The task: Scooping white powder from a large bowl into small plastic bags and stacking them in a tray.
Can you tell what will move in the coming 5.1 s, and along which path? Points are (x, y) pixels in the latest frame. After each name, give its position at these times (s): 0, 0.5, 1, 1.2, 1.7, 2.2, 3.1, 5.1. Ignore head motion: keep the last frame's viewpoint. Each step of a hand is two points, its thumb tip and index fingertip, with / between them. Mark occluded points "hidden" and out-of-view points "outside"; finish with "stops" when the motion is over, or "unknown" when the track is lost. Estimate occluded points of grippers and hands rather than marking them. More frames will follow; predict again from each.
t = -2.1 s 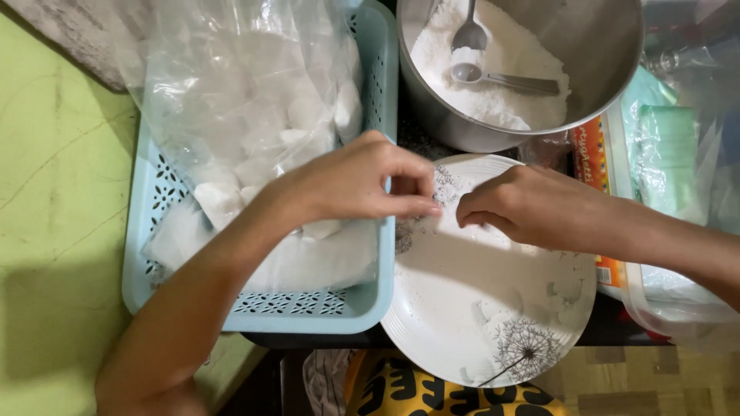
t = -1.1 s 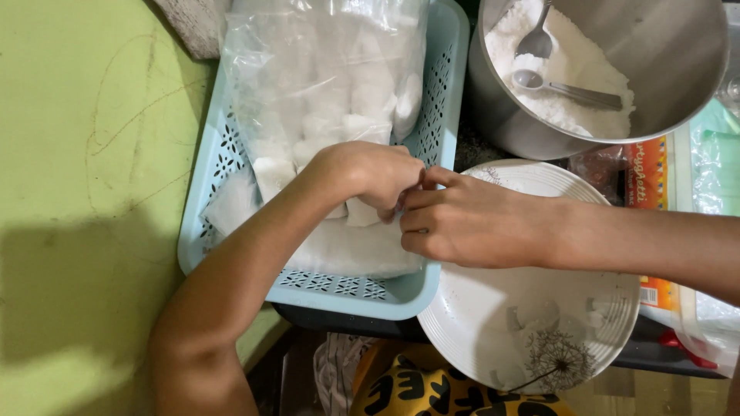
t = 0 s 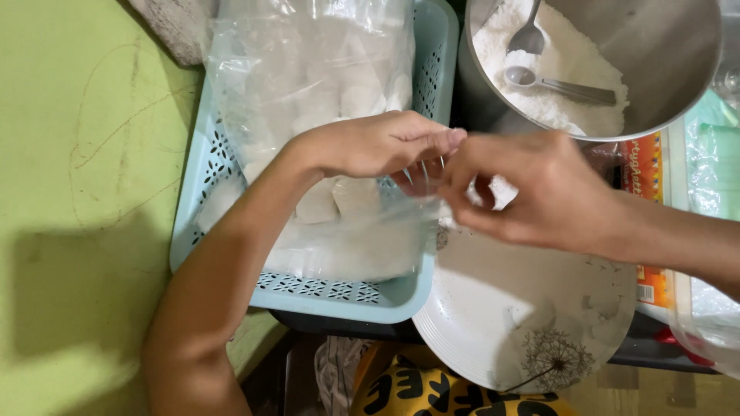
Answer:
small clear plastic bag: (376, 222) (495, 200) (500, 236) (522, 256) (518, 252) (518, 248) (508, 253) (504, 252)
gray measuring scoop: (545, 83) (545, 83) (545, 83) (545, 83) (545, 83) (545, 83) (545, 81) (537, 59)
left hand: (461, 138)/(463, 188) (432, 187)/(431, 202) (475, 178)/(482, 179) (512, 213)/(527, 192) (508, 204)/(514, 176) (501, 216)/(520, 169) (497, 228)/(495, 201) (488, 219)/(486, 206)
right hand: (455, 187)/(453, 197) (569, 198)/(562, 198) (518, 221)/(519, 178) (512, 219)/(516, 214) (518, 199)/(527, 192) (520, 198)/(519, 192) (594, 101)/(591, 91) (581, 19)/(562, 38)

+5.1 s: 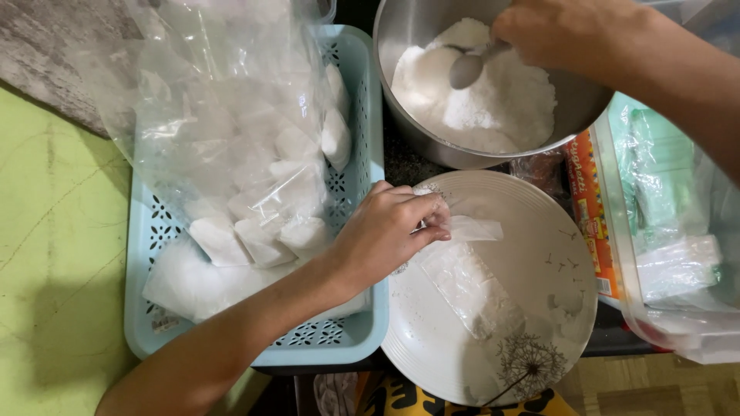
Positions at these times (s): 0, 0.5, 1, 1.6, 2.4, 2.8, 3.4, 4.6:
small clear plastic bag: (465, 268) (463, 270) (464, 268) (465, 270) (469, 258) (471, 256) (472, 256) (467, 252)
gray measuring scoop: (480, 60) (480, 28) (461, 47) (468, 81) (439, 131) (464, 70) (491, 111) (523, 170)
metal spoon: (456, 50) (444, 43) (439, 58) (451, 47) stops
left hand: (446, 236)/(441, 225) (449, 239)/(441, 227) (451, 239)/(448, 211) (447, 240)/(445, 211) (452, 229)/(441, 211) (449, 233)/(447, 210) (451, 228)/(444, 203) (451, 229)/(445, 200)
right hand: (510, 20)/(497, 40) (558, 35)/(523, 29) (476, 59)/(450, 34) (504, 65)/(501, 62) (471, 148)/(473, 141) (523, 59)/(489, 59) (516, 104)/(499, 99) (558, 165)/(536, 150)

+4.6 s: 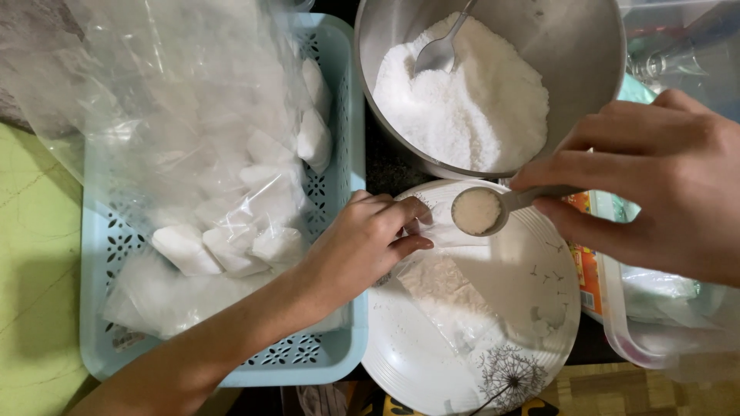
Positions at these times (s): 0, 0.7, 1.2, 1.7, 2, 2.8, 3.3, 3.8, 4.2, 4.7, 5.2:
small clear plastic bag: (446, 277) (442, 282) (434, 280) (431, 279) (430, 281) (426, 276) (433, 276) (434, 279) (428, 279) (438, 277) (438, 278)
gray measuring scoop: (506, 202) (486, 206) (485, 93) (492, 126) (497, 134) (516, 211) (485, 216) (479, 232) (488, 270) (495, 265) (499, 271)
left hand: (430, 251)/(425, 221) (424, 244)/(425, 223) (424, 239)/(422, 230) (424, 244)/(427, 223) (423, 242)/(425, 225) (419, 237)/(426, 219) (425, 240)/(425, 217) (425, 233)/(428, 221) (419, 242)/(427, 229) (402, 242)/(422, 231) (413, 239)/(419, 232)
right hand: (543, 199)/(521, 182) (548, 194)/(515, 179) (516, 78)/(489, 84) (505, 137)/(498, 126) (515, 138)/(504, 124) (538, 226)/(518, 200) (520, 214)/(503, 207) (507, 234)/(497, 220) (485, 256)/(484, 244) (486, 249)/(486, 236) (490, 246)/(484, 235)

